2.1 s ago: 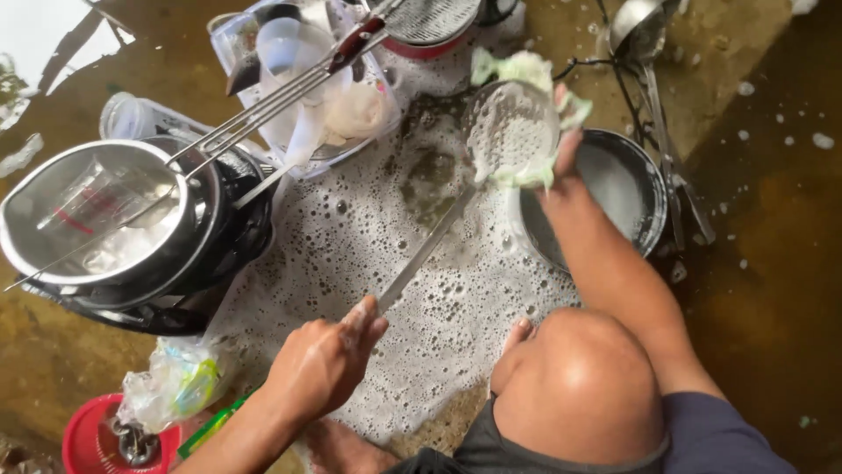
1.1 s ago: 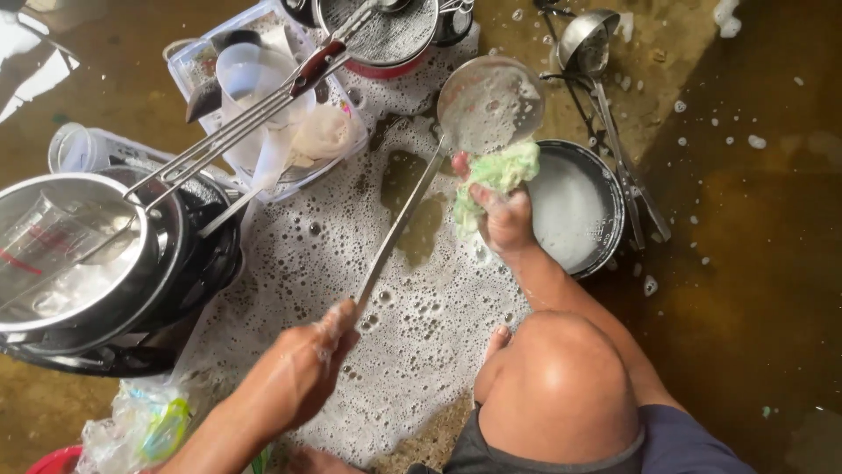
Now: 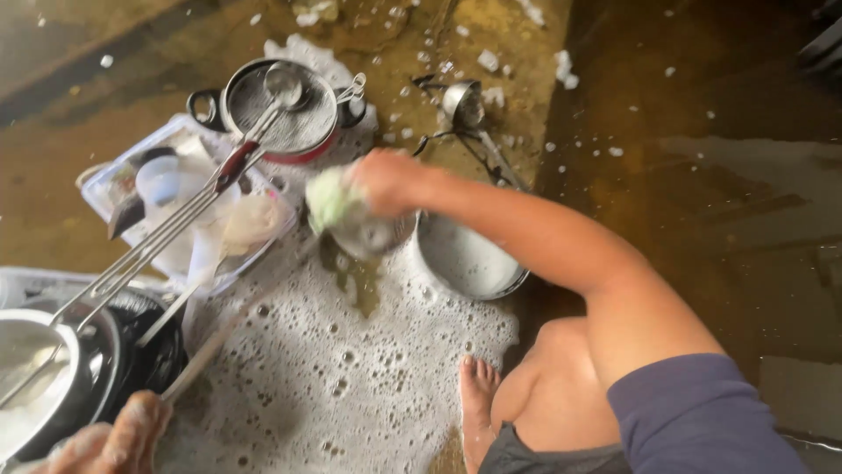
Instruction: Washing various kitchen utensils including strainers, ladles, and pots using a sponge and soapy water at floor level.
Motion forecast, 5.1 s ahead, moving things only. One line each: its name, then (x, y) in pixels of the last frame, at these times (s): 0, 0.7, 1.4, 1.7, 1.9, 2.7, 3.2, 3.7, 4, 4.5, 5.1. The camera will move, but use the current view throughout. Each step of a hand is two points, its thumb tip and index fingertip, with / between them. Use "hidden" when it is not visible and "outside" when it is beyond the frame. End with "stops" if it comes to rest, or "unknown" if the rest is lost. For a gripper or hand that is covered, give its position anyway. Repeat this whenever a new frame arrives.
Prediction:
round perforated steel skimmer: hidden (327, 203) (282, 260) (293, 232) (337, 241) (383, 175) (347, 148) (218, 189) (164, 228) (260, 169) (253, 164)
light green mesh sponge: (333, 200) (388, 167) (397, 122) (412, 164) (384, 124) (389, 128) (366, 163) (321, 278) (351, 298) (356, 266) (474, 215)
right hand: (355, 204)/(363, 205) (375, 155)/(370, 168) (404, 147)/(389, 72) (395, 183)/(386, 128) (428, 124)/(372, 122) (371, 93)/(362, 99) (352, 162)/(343, 158) (316, 314)/(300, 264) (334, 345)/(311, 308) (354, 258)/(343, 255) (474, 219)/(456, 208)

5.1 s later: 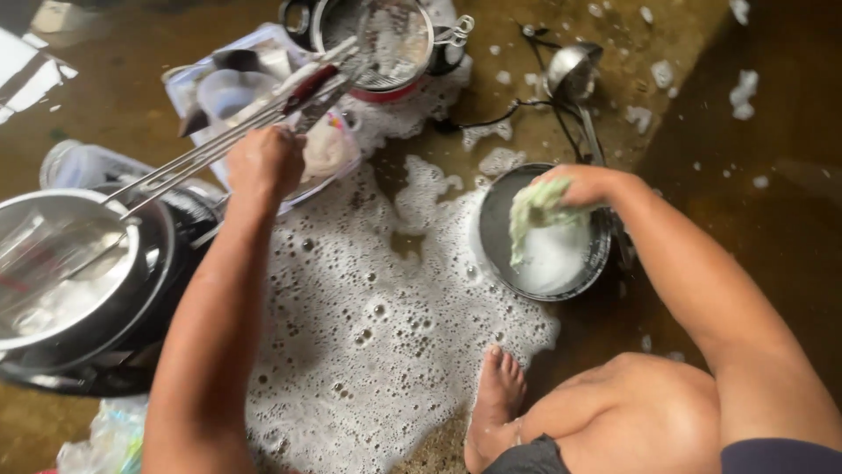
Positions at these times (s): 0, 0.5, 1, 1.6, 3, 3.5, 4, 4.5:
round perforated steel skimmer: (322, 103) (344, 101) (329, 117) (319, 122) stops
light green mesh sponge: (542, 208) (535, 242) (535, 242) (535, 242) (535, 242) (535, 242) (535, 242) (524, 237)
long slotted steel spoon: hidden (609, 206) (604, 189) (598, 169) (578, 112) (471, 145) (455, 143) (421, 182)
steel ladle with hooked handle: (588, 132) (588, 132) (587, 137) (580, 127) (555, 140) stops
left hand: (305, 143)/(290, 154) (288, 171)/(289, 129) (287, 182)/(272, 158) (292, 231)/(288, 231) (360, 277)/(359, 264) (369, 269)/(336, 228) (376, 286)/(377, 264) (361, 284)/(363, 287)
right hand: (543, 215)/(526, 196) (602, 170)/(616, 164) (600, 196)/(618, 175) (616, 190)/(611, 197) (551, 118)/(555, 131) (417, 177)/(428, 172) (382, 238)/(397, 216) (508, 246)/(512, 207)

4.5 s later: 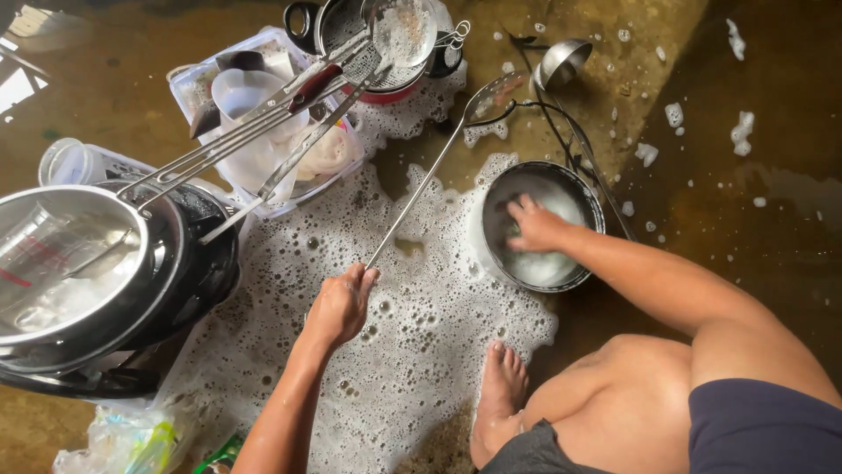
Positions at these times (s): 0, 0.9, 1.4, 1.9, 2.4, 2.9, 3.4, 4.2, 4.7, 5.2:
light green mesh sponge: (524, 233) (535, 185) (475, 158) (508, 127) (472, 156) (489, 129) (453, 120) (479, 116) (384, 236) (386, 296)
long slotted steel spoon: (429, 178) (413, 194) (422, 230) (423, 219) (455, 210) (457, 209) (450, 169) (475, 176) (463, 129) (389, 127)
left hand: (374, 276)/(374, 281) (348, 287)/(346, 309) (353, 332)/(347, 362) (359, 330)/(364, 343) (386, 318)/(389, 333) (387, 308)/(384, 310) (411, 282)/(413, 295) (409, 293)/(406, 313) (328, 249)/(351, 239) (381, 195)/(399, 185)
right hand: (508, 243)/(511, 206) (527, 200)/(516, 178) (477, 160)/(473, 154) (520, 98)/(510, 99) (502, 117)/(475, 118) (551, 83)/(503, 82) (500, 135)/(489, 115) (510, 83)/(491, 103) (394, 218)/(384, 230) (363, 286)/(357, 269)

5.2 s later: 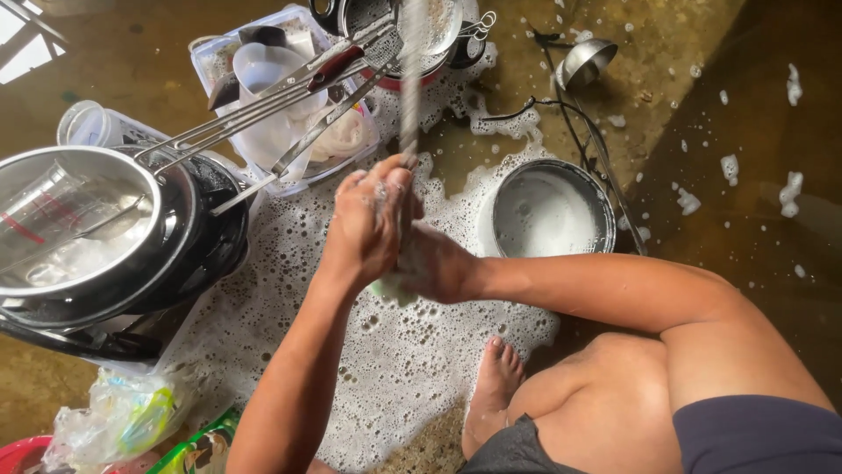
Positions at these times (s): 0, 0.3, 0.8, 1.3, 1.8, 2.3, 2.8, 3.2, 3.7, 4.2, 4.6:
light green mesh sponge: (395, 283) (382, 321) (435, 265) (549, 233) (538, 231) stops
long slotted steel spoon: (410, 112) (270, 118) (376, 143) (344, 99) (340, 95) (342, 94) (331, 106) stops
steel ladle with hooked handle: (588, 138) (588, 138) (588, 138) (588, 138) (588, 138) (604, 130) (603, 101) (508, 166) (452, 191) (449, 221) (437, 213)
left hand: (398, 181)/(415, 172) (289, 160)/(334, 201) (354, 182)/(363, 209) (344, 85)/(336, 116) (336, 111)/(327, 84) (328, 138)/(328, 95) (412, 201)/(401, 183) (472, 221)/(482, 240) (448, 305)/(434, 256) (399, 319)/(405, 294) (390, 289)/(389, 309)
right hand: (372, 271)/(367, 255) (393, 336)/(378, 316) (451, 276)/(435, 257) (564, 224)/(546, 217) (623, 165)/(627, 163) (627, 183)/(631, 180) (614, 147)/(601, 156) (495, 180)/(492, 191) (434, 217)/(430, 208) (459, 189)/(467, 176) (441, 213)/(441, 208)

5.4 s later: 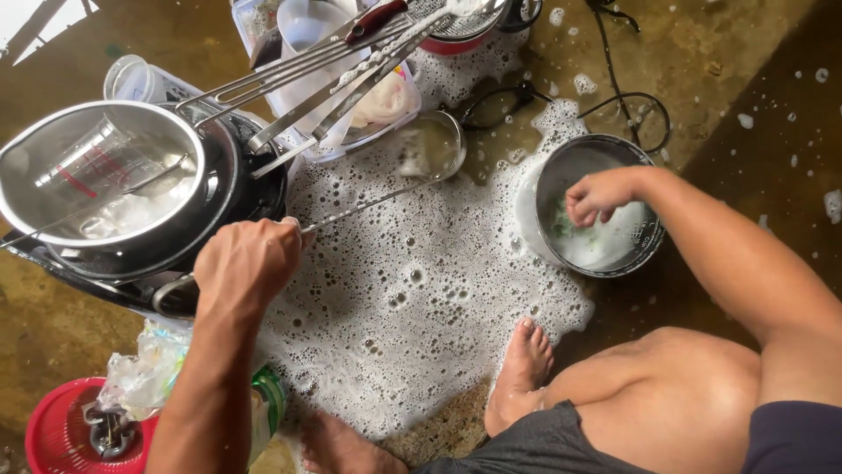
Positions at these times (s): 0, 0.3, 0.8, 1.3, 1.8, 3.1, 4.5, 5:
light green mesh sponge: (568, 220) (564, 214) (570, 214) (575, 214) (591, 226) (591, 226) hidden hidden
steel ladle with hooked handle: (355, 211) (375, 201) (397, 176) (372, 211) (370, 225) (328, 239) (314, 266) (322, 269)
left hand: (291, 236)/(275, 261) (320, 227)/(295, 243) (333, 229)/(315, 256) (273, 212)/(271, 242) (279, 225)/(287, 223) (185, 256)/(257, 266) (196, 347)/(210, 291) (205, 273)/(185, 254)
right hand: (570, 218)/(577, 218) (557, 226)/(565, 199) (565, 223)/(569, 192) (564, 218)/(568, 187) (506, 197)/(504, 164) (523, 188)/(524, 196) (562, 233)/(556, 214) (573, 238)/(561, 219)

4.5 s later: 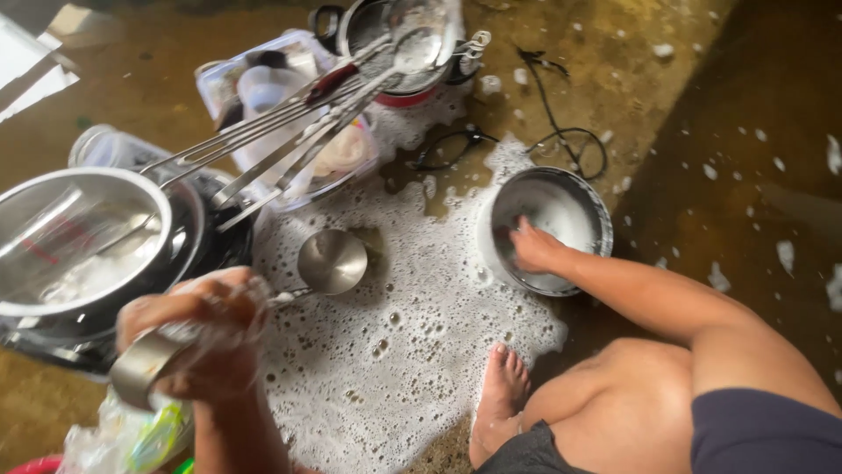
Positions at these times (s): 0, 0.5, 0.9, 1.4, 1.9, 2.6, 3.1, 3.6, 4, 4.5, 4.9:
light green mesh sponge: hidden hidden hidden (527, 232) (372, 230) (396, 264) (409, 276) (394, 274) (396, 247) (422, 283) (404, 269)
steel ladle with hooked handle: (276, 300) (291, 303) (304, 311) (274, 290) (263, 319) (270, 375) (303, 341) (254, 222) (256, 230) (274, 181) (262, 196)
left hand: (158, 383)/(173, 330) (168, 313)/(149, 297) (169, 327)/(210, 305) (84, 427)/(144, 379) (153, 418)/(204, 376) (155, 471)/outside (245, 364)/(269, 371) (323, 245)/(348, 267) (315, 236)/(346, 262) (341, 225)/(362, 261) (335, 226)/(357, 262)
right hand: (522, 255)/(516, 238) (532, 259)/(519, 242) (523, 257)/(521, 226) (534, 236)/(520, 224) (393, 242)/(376, 217) (423, 276)/(389, 265) (417, 279)/(400, 283) (398, 301)/(373, 277) (395, 278)/(382, 256) (410, 316)/(401, 286) (397, 330)/(404, 296)

